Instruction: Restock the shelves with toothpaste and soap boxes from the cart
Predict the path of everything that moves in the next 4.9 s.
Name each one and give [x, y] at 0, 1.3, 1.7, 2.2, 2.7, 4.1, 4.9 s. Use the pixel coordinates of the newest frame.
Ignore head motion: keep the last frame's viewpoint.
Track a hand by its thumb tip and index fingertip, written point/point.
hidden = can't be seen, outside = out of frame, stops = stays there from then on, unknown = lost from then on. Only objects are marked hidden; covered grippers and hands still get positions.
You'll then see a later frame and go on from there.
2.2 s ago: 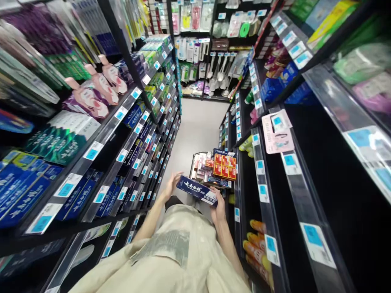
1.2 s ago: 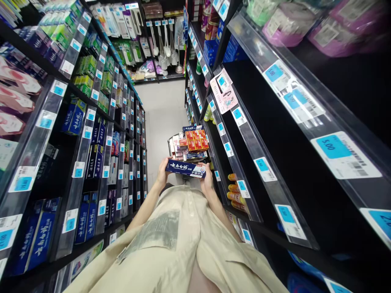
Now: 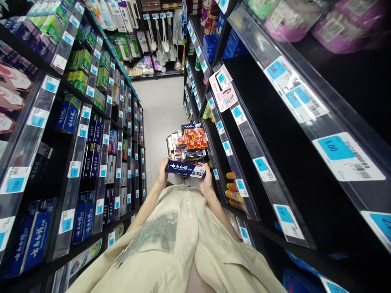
dark blue toothpaste box: [185, 169] [181, 183] [182, 184] [164, 173] [170, 172] stops
left hand: [168, 158]/[171, 159] [180, 173]/[189, 178] [180, 175]/[187, 176] [165, 180]/[163, 162] [171, 179]/[168, 158] [166, 171]/[165, 158] [156, 179]/[152, 169]
right hand: [207, 163]/[199, 164] [194, 166]/[191, 163] [198, 165]/[193, 162] [177, 183]/[181, 167] [185, 177]/[187, 165] [189, 167]/[184, 176] [186, 164]/[184, 161]

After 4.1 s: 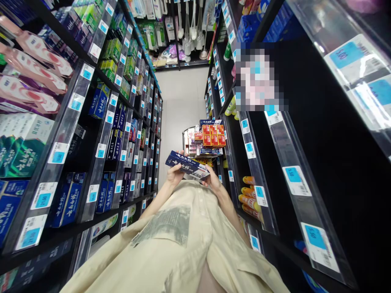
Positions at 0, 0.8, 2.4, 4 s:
dark blue toothpaste box: [188, 166] [186, 166] [86, 142] hidden
left hand: [181, 165]/[181, 152] [170, 171]/[167, 161] [82, 148]/[74, 150] unknown
right hand: [205, 164]/[197, 172] [202, 160]/[199, 157] [178, 151]/[179, 153] [179, 148]/[180, 150]

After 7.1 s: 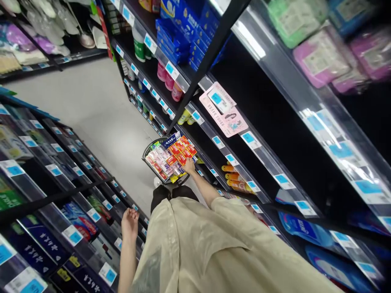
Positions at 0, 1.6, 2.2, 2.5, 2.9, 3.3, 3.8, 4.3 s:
red soap box: [185, 160] [191, 204] [228, 218] [222, 216] [218, 234] [227, 237] [221, 237] [223, 235]
left hand: [131, 208]/[130, 211] [183, 203]/[178, 201] [230, 220]/[219, 209] [223, 220]/[212, 202] [221, 246]/[213, 224] [227, 247]/[216, 217] [219, 247]/[213, 221] [221, 246]/[216, 220]

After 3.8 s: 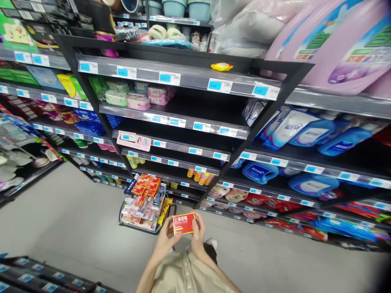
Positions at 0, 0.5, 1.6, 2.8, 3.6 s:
red soap box: [184, 224] [181, 219] [145, 218] [172, 216] [184, 228]
left hand: [180, 232]/[176, 217] [177, 227]/[174, 213] [155, 219]/[152, 222] [168, 218]/[162, 207] [182, 238]/[185, 232]
right hand: [193, 218]/[190, 214] [191, 220]/[190, 210] [182, 230]/[181, 229] [184, 224]/[183, 218] [188, 218]/[181, 217]

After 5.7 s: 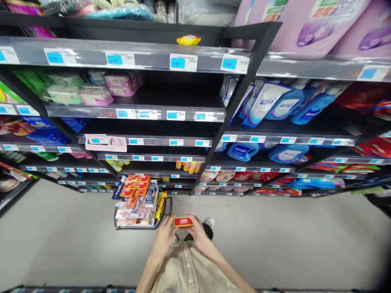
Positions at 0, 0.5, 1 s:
red soap box: [183, 222] [185, 187] [191, 92]
left hand: [175, 226]/[178, 217] [177, 189]/[178, 182] [187, 94]/[179, 86]
right hand: [188, 216]/[190, 218] [199, 206]/[199, 208] [215, 198]/[214, 200]

